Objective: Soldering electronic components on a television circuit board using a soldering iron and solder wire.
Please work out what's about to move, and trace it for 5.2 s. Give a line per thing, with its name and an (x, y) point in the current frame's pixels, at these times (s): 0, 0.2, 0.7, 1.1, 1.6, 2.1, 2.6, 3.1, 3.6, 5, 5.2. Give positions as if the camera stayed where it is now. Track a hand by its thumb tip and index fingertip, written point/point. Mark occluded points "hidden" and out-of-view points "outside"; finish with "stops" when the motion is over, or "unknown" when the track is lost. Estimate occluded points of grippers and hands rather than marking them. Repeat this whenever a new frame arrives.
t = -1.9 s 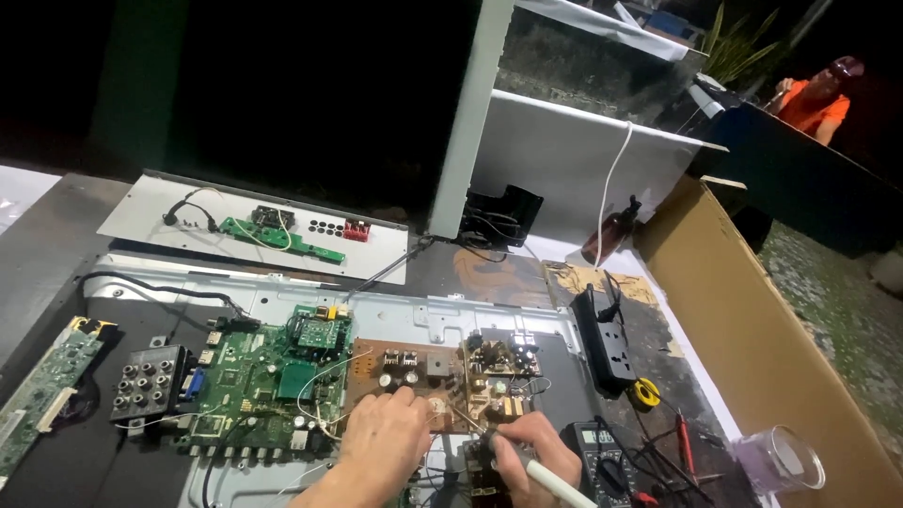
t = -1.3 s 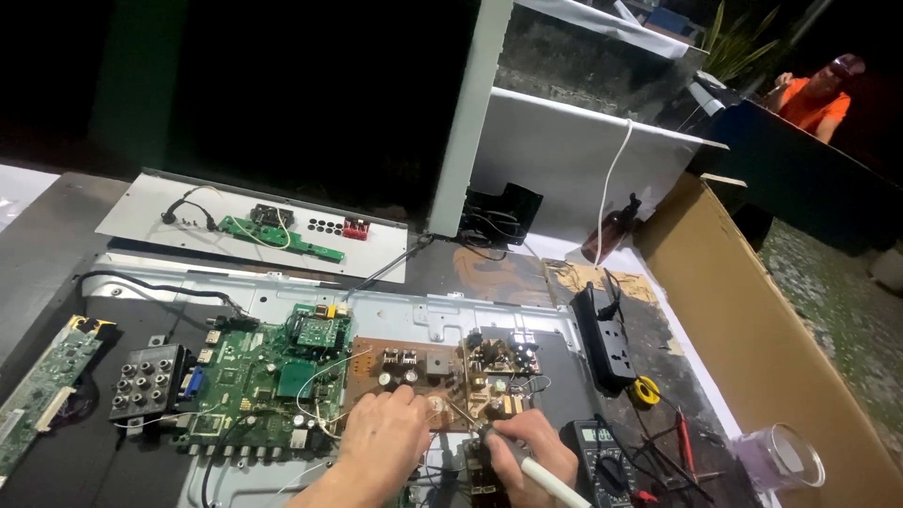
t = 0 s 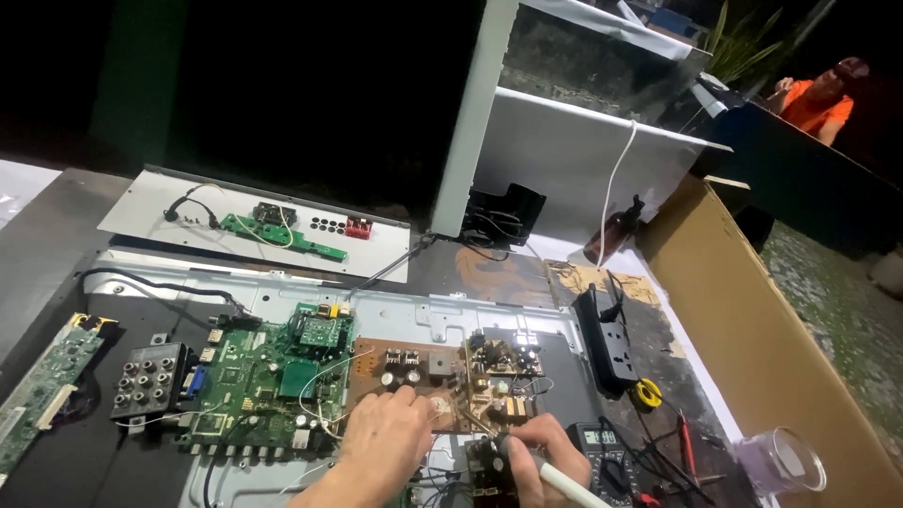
right hand: (514, 434)/(507, 440) (512, 433)/(506, 441) (509, 433)/(505, 439) (505, 434)/(502, 436) stops

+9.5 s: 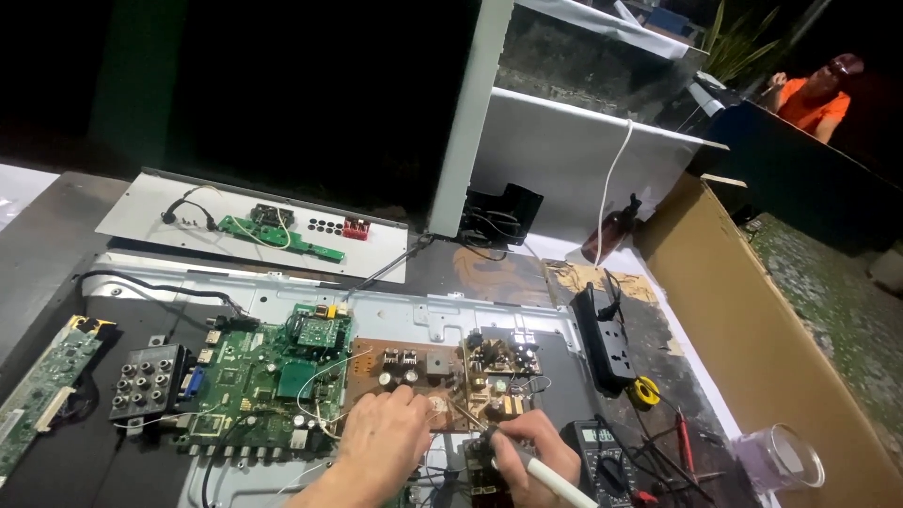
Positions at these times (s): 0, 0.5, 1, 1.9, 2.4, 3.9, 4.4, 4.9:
right hand: (498, 432)/(497, 439) (495, 434)/(496, 437) (496, 434)/(497, 437) (508, 435)/(505, 445) (515, 436)/(510, 452) stops

